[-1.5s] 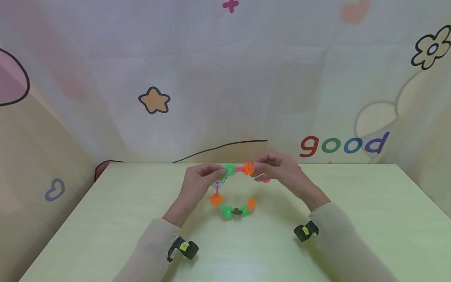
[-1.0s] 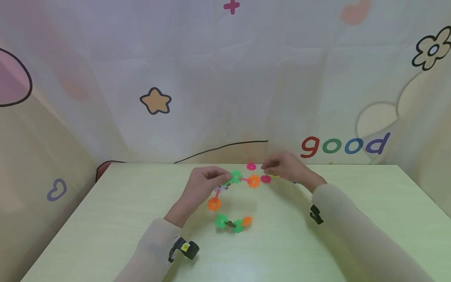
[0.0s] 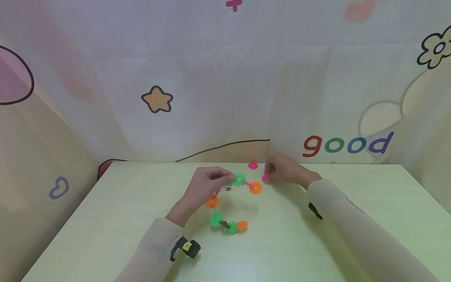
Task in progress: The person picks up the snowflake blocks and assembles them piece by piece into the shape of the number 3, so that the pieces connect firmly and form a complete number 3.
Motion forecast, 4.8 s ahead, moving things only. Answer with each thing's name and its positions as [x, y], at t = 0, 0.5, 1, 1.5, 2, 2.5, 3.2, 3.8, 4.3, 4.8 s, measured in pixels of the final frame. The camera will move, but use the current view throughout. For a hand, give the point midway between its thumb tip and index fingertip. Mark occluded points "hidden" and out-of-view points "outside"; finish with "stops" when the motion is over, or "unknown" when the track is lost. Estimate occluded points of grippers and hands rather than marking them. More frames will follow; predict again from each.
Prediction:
pink snowflake block: [266, 179] [248, 166] [241, 172] [242, 176] [238, 174] stops
right hand: [264, 176] [250, 162] [244, 167] [244, 171] [239, 175] [236, 175] [239, 177] [239, 178] [239, 180] [244, 167]

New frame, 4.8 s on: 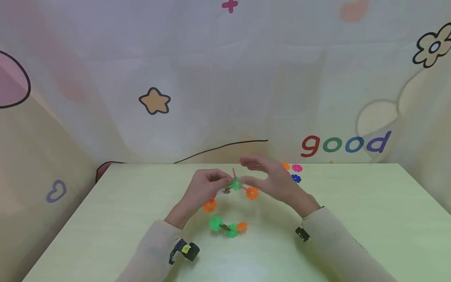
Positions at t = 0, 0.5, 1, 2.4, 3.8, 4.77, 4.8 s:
pink snowflake block: hidden [252, 167] [251, 166] [245, 165] [238, 169] stops
right hand: [242, 168] [256, 150] [252, 163] [247, 162] [240, 166] stops

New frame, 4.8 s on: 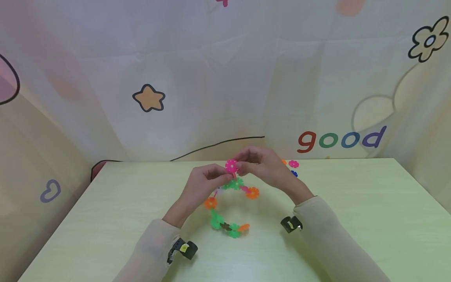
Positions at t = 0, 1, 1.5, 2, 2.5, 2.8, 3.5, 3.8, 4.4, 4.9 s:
pink snowflake block: [232, 166] [230, 172] [230, 172] [230, 171] [231, 171] [231, 171] [232, 172] stops
yellow snowflake block: hidden [271, 170] [271, 170] [269, 168] [267, 171] [252, 159] [238, 160] [234, 163] stops
right hand: [236, 164] [261, 152] [268, 165] [268, 167] [265, 168] [253, 156] [241, 156] [239, 159] [238, 161] [236, 163]

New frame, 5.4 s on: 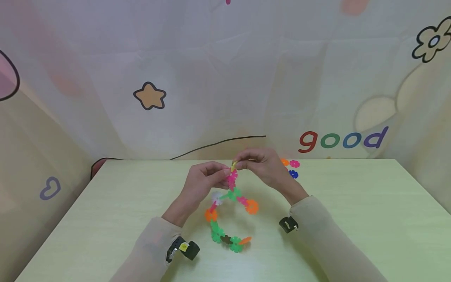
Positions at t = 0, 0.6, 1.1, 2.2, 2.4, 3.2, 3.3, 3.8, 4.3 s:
multicolored snowflake block assembly: [228, 210] [236, 207] [239, 205] stops
white snowflake block: [261, 163] [261, 163] [261, 163] [259, 165] [259, 166] [254, 147] [253, 146] [240, 150] [238, 153]
right hand: [237, 164] [234, 159] [259, 144] [259, 164] [259, 166] [257, 145] [256, 145] [244, 148] [241, 149]

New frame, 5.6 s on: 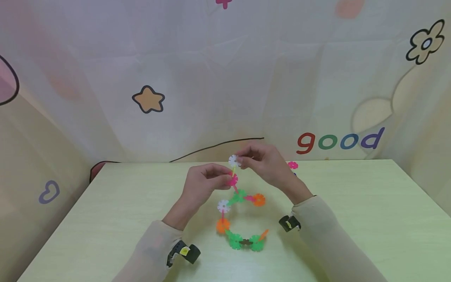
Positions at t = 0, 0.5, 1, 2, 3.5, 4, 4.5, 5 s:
pink snowflake block: [236, 189] [237, 187] [235, 192] [235, 194] [236, 196] stops
pink snowflake block: [233, 180] [232, 178] [228, 184] [228, 186] stops
yellow snowflake block: [233, 171] [233, 168] [228, 175] [228, 177] stops
white snowflake block: [234, 161] [231, 159] [226, 165] [226, 167] stops
green snowflake block: [271, 164] [271, 164] [271, 164] [271, 164] [249, 160] [238, 160] stops
left hand: [233, 173] [231, 170] [227, 164] stops
right hand: [238, 159] [236, 156] [231, 161] [275, 156] [252, 158] [241, 158] stops

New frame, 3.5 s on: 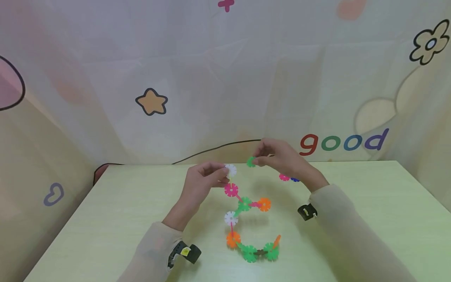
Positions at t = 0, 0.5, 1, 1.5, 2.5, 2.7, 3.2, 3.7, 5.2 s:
white snowflake block: [230, 170] [231, 171] [230, 171] [230, 170] [231, 174] [231, 173] [230, 178] stops
green snowflake block: [252, 161] [241, 161] [239, 162] [238, 162] [236, 167] [235, 165] [233, 168] stops
pink snowflake block: [284, 177] [284, 177] [284, 177] [284, 177] [284, 177] [284, 177] [284, 177] [284, 177] [262, 155]
right hand: [255, 160] [244, 159] [244, 160] [244, 160] [240, 166] [238, 163] [238, 162] [267, 154] [261, 153]

